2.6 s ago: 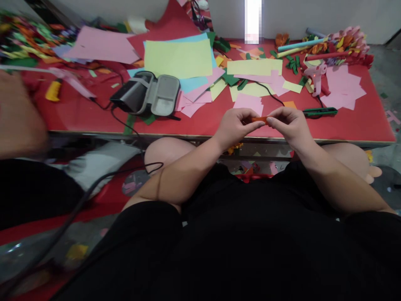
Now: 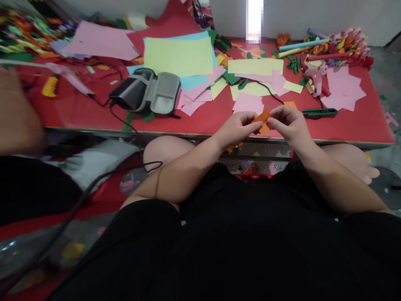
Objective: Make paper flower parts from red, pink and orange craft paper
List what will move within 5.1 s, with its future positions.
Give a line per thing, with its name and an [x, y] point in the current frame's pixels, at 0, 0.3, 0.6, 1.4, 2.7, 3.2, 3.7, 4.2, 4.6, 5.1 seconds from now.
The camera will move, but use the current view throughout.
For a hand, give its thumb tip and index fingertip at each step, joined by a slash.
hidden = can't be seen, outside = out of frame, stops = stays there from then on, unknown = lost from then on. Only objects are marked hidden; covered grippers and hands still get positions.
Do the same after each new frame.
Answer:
small folded orange paper piece: [263, 122] [263, 122] [265, 117] [268, 117] [268, 116] [266, 114] [267, 114] [266, 112] [265, 114] [265, 118]
left hand: [265, 125]/[260, 129] [266, 126]/[261, 131] [263, 121]/[262, 122] [264, 115]/[264, 114] [264, 120]/[265, 118] [264, 118]/[264, 115] [262, 119]/[265, 117] stops
right hand: [264, 121]/[269, 118] [263, 121]/[269, 118] [264, 121]/[271, 118] [273, 119]/[271, 115] [268, 118]/[272, 116] [258, 126]/[265, 119] [262, 123]/[264, 120] [264, 121]/[263, 120] [265, 123]/[262, 121] [263, 125]/[263, 123]

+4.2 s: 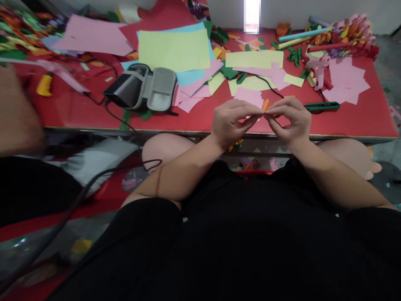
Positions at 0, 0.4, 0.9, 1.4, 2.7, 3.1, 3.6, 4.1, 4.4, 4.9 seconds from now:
small folded orange paper piece: [265, 107] [265, 109] [265, 113] [267, 113] [265, 114] [265, 115] [264, 117] [259, 116] [262, 115] [264, 111]
left hand: [261, 115]/[266, 115] [261, 114]/[263, 112] [261, 115]/[264, 114] [262, 116]/[265, 116] [265, 114]/[264, 115] [268, 116]/[265, 118] [268, 117]/[261, 119] [266, 117]/[263, 115] [262, 111]/[260, 106] [262, 115]/[263, 107]

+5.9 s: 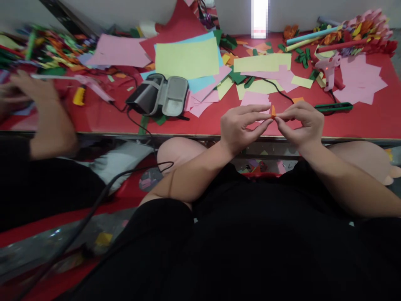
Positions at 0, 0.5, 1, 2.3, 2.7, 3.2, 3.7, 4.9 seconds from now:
small folded orange paper piece: [273, 113] [273, 113] [271, 120] [271, 120] [270, 122] [269, 123] [271, 121] [278, 116]
left hand: [271, 121]/[273, 117] [274, 120]/[270, 119] [271, 125]/[269, 124] [274, 122]/[273, 119] [273, 125]/[272, 120] [272, 126]/[268, 125] [273, 123]/[271, 123] [279, 118]/[278, 115]
right hand: [276, 117]/[275, 120] [274, 118]/[273, 121] [273, 121]/[272, 125] [268, 121]/[272, 124] [265, 124]/[271, 129] [266, 126]/[271, 128] [271, 122]/[270, 125] [276, 115]/[275, 119]

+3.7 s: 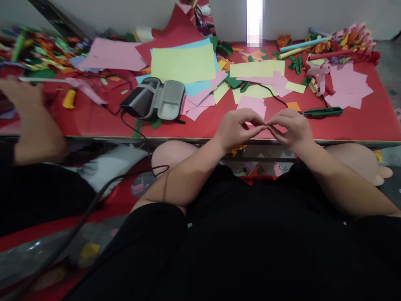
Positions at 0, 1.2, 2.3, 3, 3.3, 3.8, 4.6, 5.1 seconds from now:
small folded orange paper piece: [266, 125] [273, 120] [270, 120] [268, 120] [266, 115] [266, 122] stops
left hand: [268, 126]/[266, 126] [273, 121]/[272, 119] [272, 121]/[270, 125] [269, 116]/[266, 122] [262, 113]/[265, 117] [266, 123]/[266, 123] [264, 126]/[265, 119] [264, 126]/[265, 119]
right hand: [266, 125]/[265, 128] [270, 119]/[270, 122] [267, 122]/[270, 123] [264, 121]/[270, 123] stops

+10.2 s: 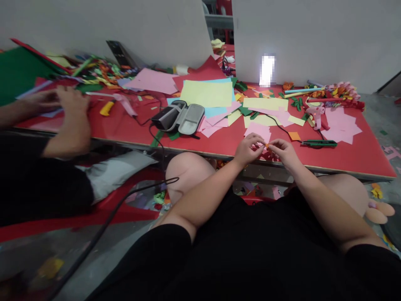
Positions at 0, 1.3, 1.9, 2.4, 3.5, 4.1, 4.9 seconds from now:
small folded orange paper piece: [267, 145] [267, 146] [266, 149] [267, 149] [268, 149] [266, 146] [267, 154]
left hand: [264, 146]/[266, 145] [267, 147]/[267, 148] [265, 150]/[266, 151] [266, 151]/[264, 152] [267, 150]/[266, 152] [266, 145]/[264, 149] [272, 153]/[265, 157]
right hand: [266, 146]/[270, 146] [269, 147]/[267, 146] [268, 149]/[266, 148] [268, 148]/[268, 148] [266, 150]/[269, 148] [270, 153]/[265, 151] [267, 158]/[264, 159]

